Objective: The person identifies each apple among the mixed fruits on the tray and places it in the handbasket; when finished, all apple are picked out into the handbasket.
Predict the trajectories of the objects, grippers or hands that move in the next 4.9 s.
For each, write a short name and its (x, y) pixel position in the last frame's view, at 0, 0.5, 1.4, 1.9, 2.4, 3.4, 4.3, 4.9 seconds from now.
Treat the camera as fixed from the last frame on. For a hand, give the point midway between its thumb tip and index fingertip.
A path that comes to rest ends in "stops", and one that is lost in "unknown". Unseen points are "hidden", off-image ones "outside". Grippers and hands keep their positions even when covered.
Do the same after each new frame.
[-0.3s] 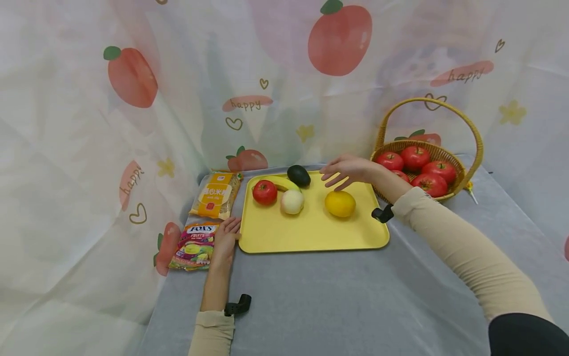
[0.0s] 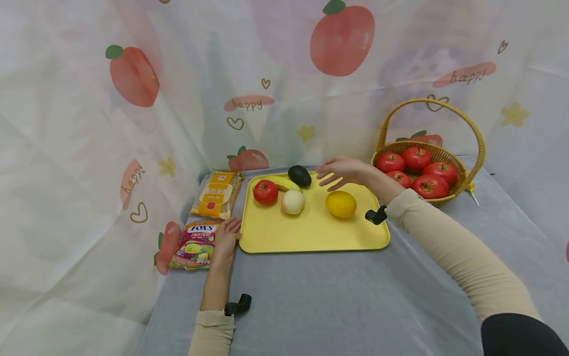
right hand: (327, 171) (315, 170) (291, 170) (284, 173) (280, 177) (274, 185) (275, 185) (278, 183)

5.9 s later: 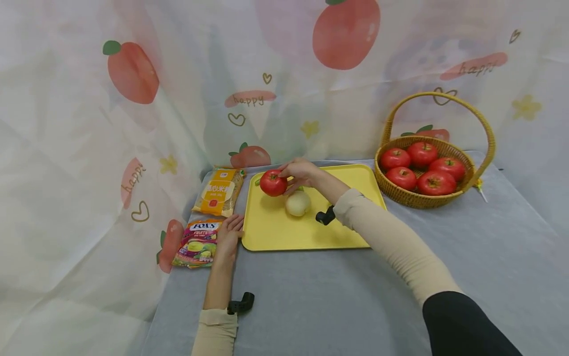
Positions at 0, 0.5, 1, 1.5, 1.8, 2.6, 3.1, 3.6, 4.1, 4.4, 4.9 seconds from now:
red apple: (273, 183) (285, 178) (298, 173) (309, 173) (312, 172) (328, 169) (340, 166) (353, 163) (364, 162) (374, 160) (390, 158)
right hand: (287, 174) (299, 170) (311, 166) (322, 166) (327, 164) (342, 161) (355, 157) (368, 154) (379, 152) (390, 150) (408, 147)

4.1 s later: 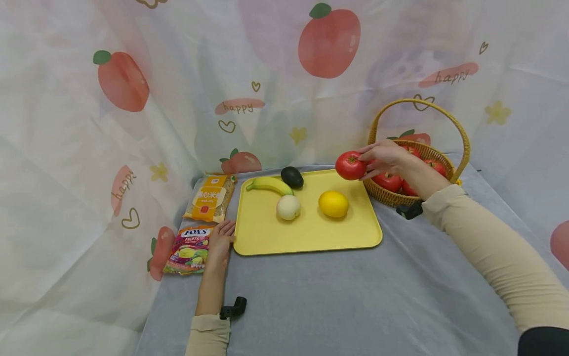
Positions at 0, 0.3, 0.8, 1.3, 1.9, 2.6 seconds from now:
red apple: (350, 165) (360, 163) (375, 161) (385, 160) (400, 159) hidden
right hand: (365, 156) (375, 153) (391, 151) (403, 151) (419, 150) unknown

